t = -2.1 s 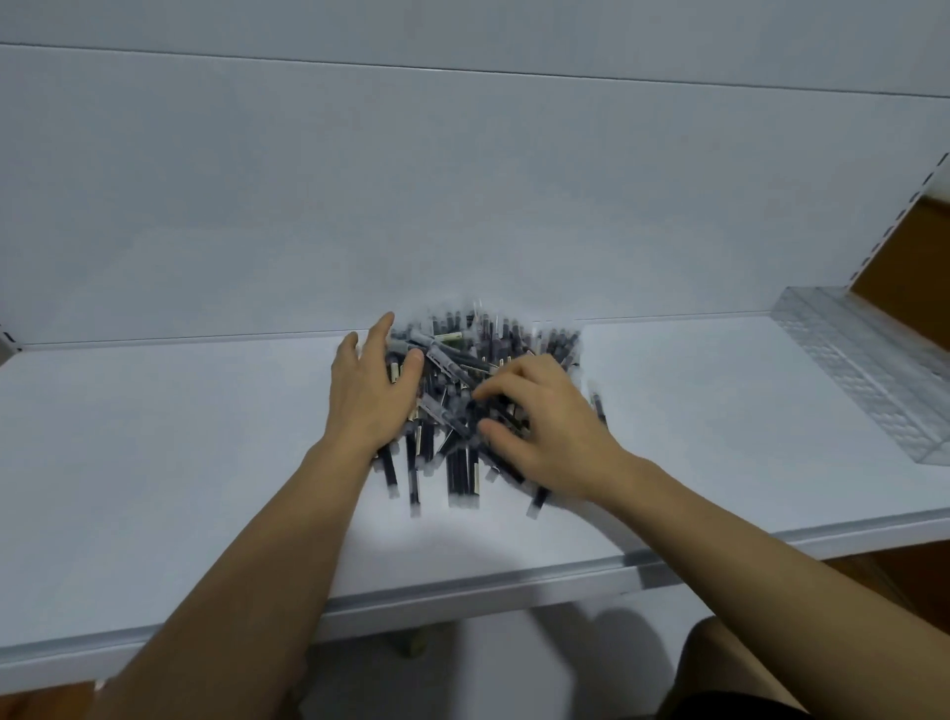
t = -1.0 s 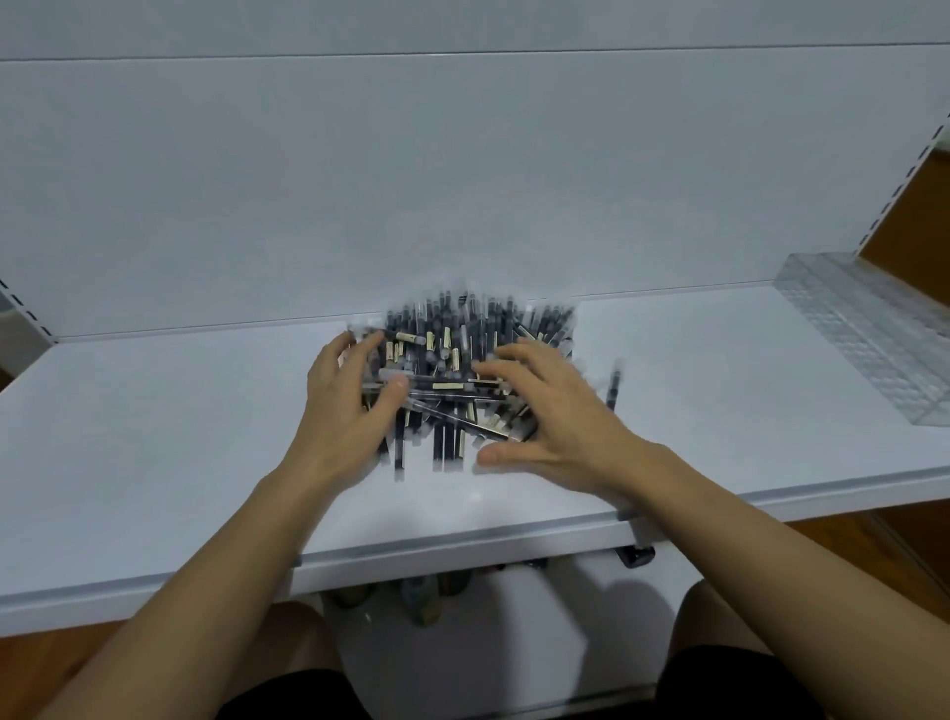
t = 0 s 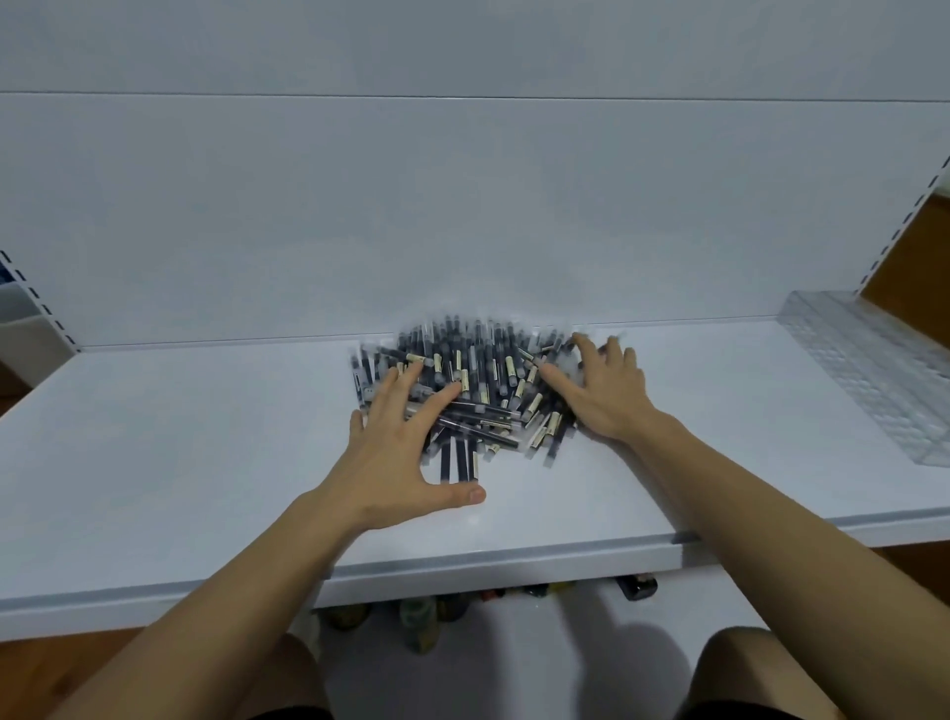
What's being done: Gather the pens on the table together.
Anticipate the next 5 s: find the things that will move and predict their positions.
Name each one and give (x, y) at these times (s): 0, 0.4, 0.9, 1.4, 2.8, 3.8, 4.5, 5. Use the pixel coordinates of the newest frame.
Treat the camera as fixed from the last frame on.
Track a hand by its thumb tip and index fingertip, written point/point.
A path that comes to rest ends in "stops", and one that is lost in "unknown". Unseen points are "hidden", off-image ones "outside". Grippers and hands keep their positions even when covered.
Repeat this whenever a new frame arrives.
pile of black pens: (475, 389) (467, 389) (438, 392) (387, 399) (428, 391) stops
transparent pen holder: (855, 376) (855, 376) (855, 376) (855, 376) (849, 358) (708, 353) (681, 328) (663, 342)
left hand: (484, 490)/(457, 380) (477, 487)/(458, 386) (448, 492)/(432, 387) (387, 496)/(370, 390) (659, 404)/(660, 373) (572, 325)/(551, 311) (558, 329)/(537, 326) (563, 341)/(531, 341)
right hand: (540, 364)/(577, 337) (514, 374)/(541, 327) (475, 372)/(509, 325) (432, 370)/(468, 326) (824, 414)/(825, 373) (805, 316)/(741, 342) (743, 314)/(736, 328) (716, 354)/(736, 318)

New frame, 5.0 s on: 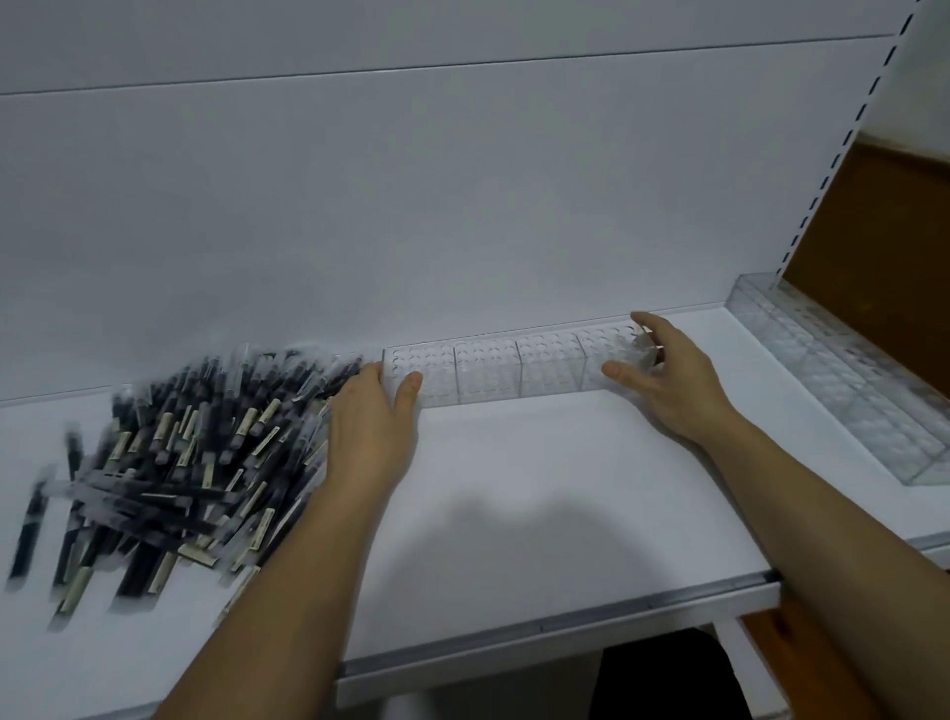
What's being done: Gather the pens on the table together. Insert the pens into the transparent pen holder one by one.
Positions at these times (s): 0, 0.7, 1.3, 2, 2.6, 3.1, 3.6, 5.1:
pile of black pens: (193, 468) (193, 468) (178, 482) (147, 476) stops
bunch of black pens: hidden hidden hidden (178, 406) (205, 395) (183, 395) (159, 368) (228, 326)
left hand: (410, 371)/(383, 370) (363, 396)/(356, 391) (147, 456)/(125, 406) (198, 400)/(148, 425) (225, 387)/(185, 405) (207, 384)/(191, 392) (174, 346)/(174, 352) (275, 322)/(248, 317)
right hand: (604, 366)/(631, 319) (607, 369)/(622, 306) (340, 411)/(335, 362) (326, 420)/(309, 409) (325, 436)/(304, 422) (329, 434)/(315, 429) (322, 423)/(326, 419) (427, 341)/(403, 314)

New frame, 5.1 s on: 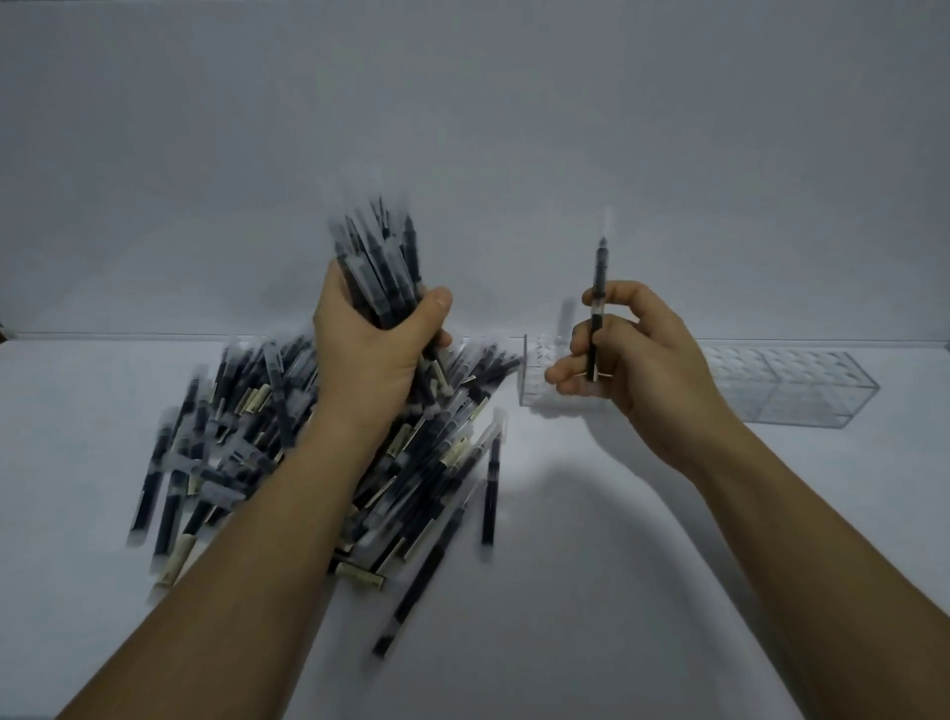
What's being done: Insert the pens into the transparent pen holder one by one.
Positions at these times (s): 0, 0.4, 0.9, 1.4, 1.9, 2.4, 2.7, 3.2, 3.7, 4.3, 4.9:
bunch of black pens: (386, 290) (428, 323) (387, 313) (394, 320) (412, 336) (427, 351) (433, 356) (459, 350) (442, 352) (439, 363) (446, 365)
black pen with clear cap: (598, 300) (617, 301) (622, 302) (578, 271) (573, 272) (551, 297) (546, 319) stops
black pen with clear cap: hidden hidden hidden hidden hidden hidden hidden (509, 326) (596, 278) (613, 282) (566, 316)
left hand: (439, 292)/(405, 283) (470, 335)/(458, 342) (412, 297)/(424, 310) (406, 276)/(422, 293) (441, 303)/(444, 317) (458, 314)/(474, 328) (461, 315)/(477, 327) (492, 333)/(500, 322) (477, 331)/(469, 328) (471, 323)/(480, 337) (482, 330)/(493, 340)
right hand: (601, 339)/(580, 304) (617, 303)/(589, 293) (625, 304)/(608, 287) (580, 269)/(583, 242) (574, 273)/(578, 251) (548, 298)/(552, 276) (544, 323)/(546, 304) (526, 309)/(527, 304) (605, 268)/(592, 263) (618, 278)/(617, 258) (564, 314)/(563, 295)

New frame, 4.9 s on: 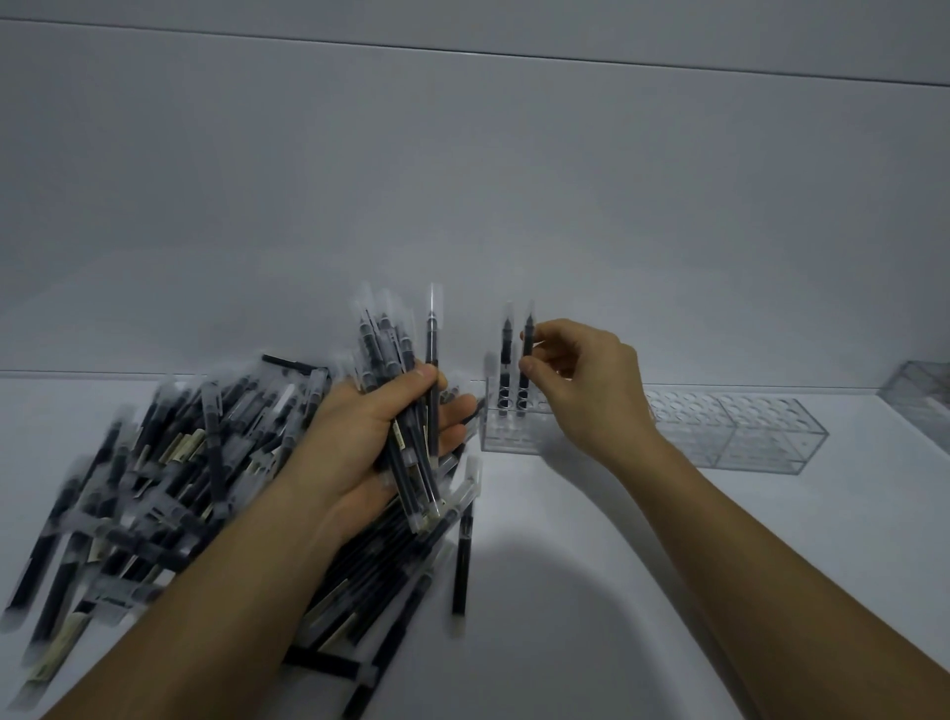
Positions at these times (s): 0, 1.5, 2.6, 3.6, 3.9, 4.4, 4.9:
bunch of black pens: (401, 408) (419, 423) stops
black pen with clear cap: hidden (561, 332) (577, 330) (549, 357) stops
black pen with clear cap: hidden hidden hidden hidden (475, 393) (508, 371) (612, 330)
left hand: (440, 372)/(452, 383) (468, 393)/(464, 401) (459, 387)/(462, 396) (463, 390)/(470, 402) (469, 395)/(468, 394) (460, 394)/(470, 412) (454, 404)/(463, 409)
right hand: (525, 357)/(524, 338) (575, 294)/(577, 306) (566, 333)/(571, 306) (542, 352)/(552, 320) (506, 352)/(508, 348) (544, 327)/(539, 335) (640, 287)/(637, 285)

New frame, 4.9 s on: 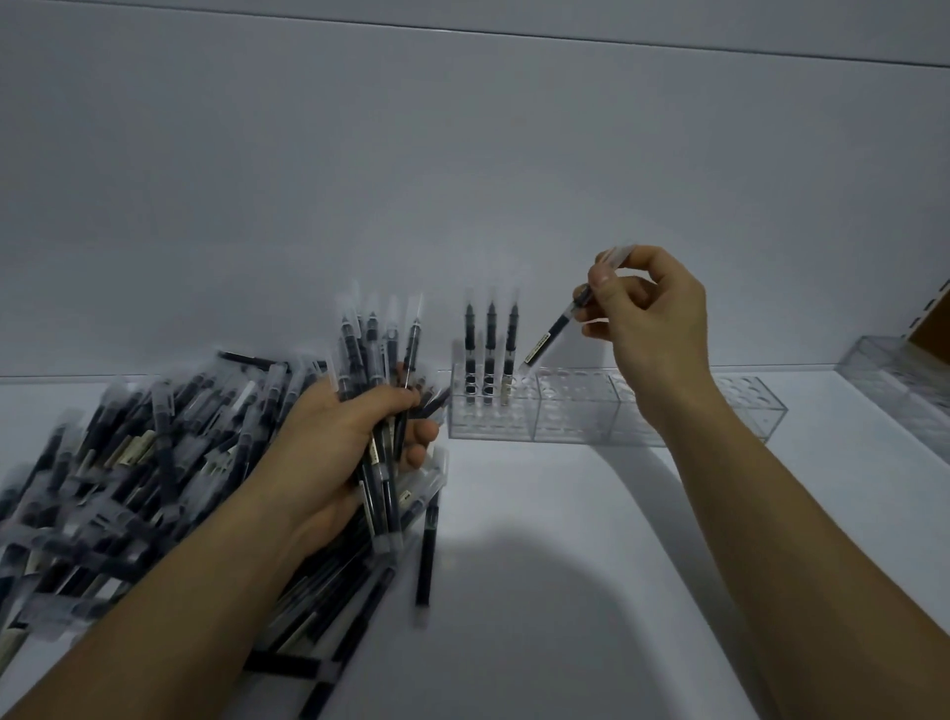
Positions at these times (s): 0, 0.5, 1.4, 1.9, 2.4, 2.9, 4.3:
bunch of black pens: (376, 416) (373, 418) (372, 418) (376, 410) (348, 402) (357, 410) (368, 404)
black pen with clear cap: (572, 312) (561, 316) (529, 347) stops
black pen with clear cap: hidden (429, 361) (435, 363) (443, 377) (526, 305) (513, 319) (469, 362)
black pen with clear cap: hidden hidden hidden hidden hidden (392, 365) (469, 355)
left hand: (415, 393)/(425, 398) (416, 386)/(425, 376) (420, 384)/(423, 372) (426, 387)/(429, 372) (389, 381)/(398, 369) (401, 381)/(406, 372) (415, 374)/(422, 371)
right hand: (600, 269)/(598, 267) (572, 282)/(573, 270) (531, 298)/(561, 266) (468, 329)/(472, 334) (565, 274)/(558, 260) (530, 292)/(538, 251) (506, 299)/(502, 289)

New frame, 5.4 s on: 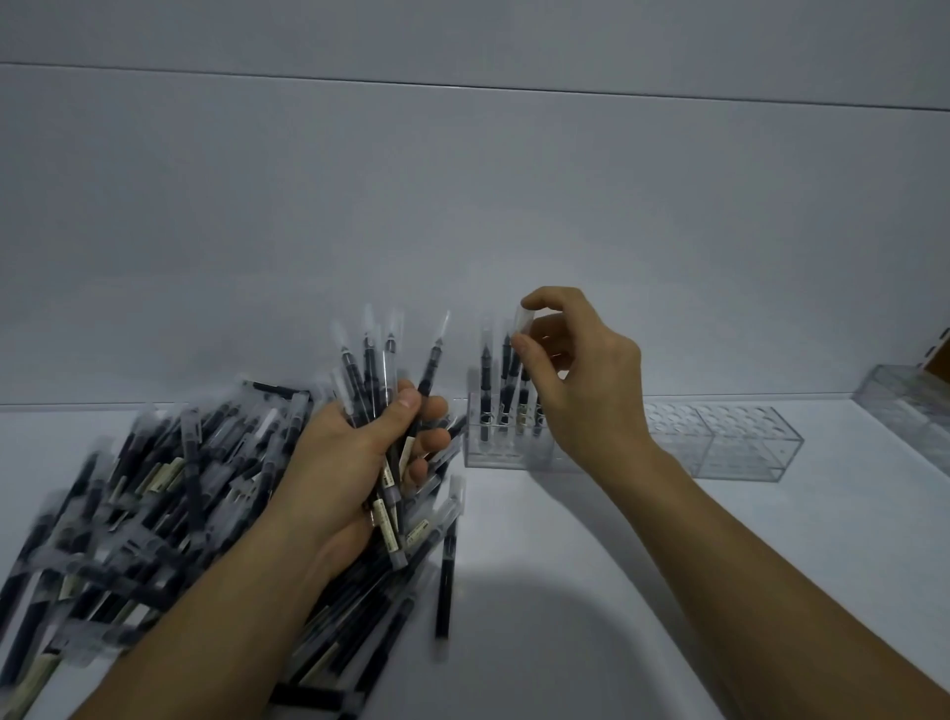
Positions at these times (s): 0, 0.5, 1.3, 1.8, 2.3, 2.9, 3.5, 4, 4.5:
bunch of black pens: (376, 430) (378, 433) (387, 433) (399, 443) (383, 444) (384, 439) (389, 435) (393, 440) (403, 445)
black pen with clear cap: (512, 374) (509, 386) (507, 395) stops
black pen with clear cap: (425, 389) (433, 389) (502, 371) (573, 346) (563, 341) (528, 384) (526, 401) stops
black pen with clear cap: hidden hidden hidden (438, 387) (434, 385) (443, 387) (457, 396) (469, 399) (585, 339)
left hand: (417, 389)/(427, 391) (424, 394)/(431, 394) (430, 396)/(445, 411) (440, 417)/(457, 434) (430, 402)/(432, 403) (431, 399)/(439, 405) (437, 401)/(445, 406) (435, 389)/(446, 418) (435, 415)/(457, 418)
right hand: (522, 333)/(527, 306) (511, 349)/(517, 313) (532, 330)/(542, 295) (603, 296)/(624, 267) (572, 315)/(601, 275) (536, 356)/(531, 322) (489, 362)/(493, 334) (511, 340)/(521, 300) (611, 294)/(630, 271)

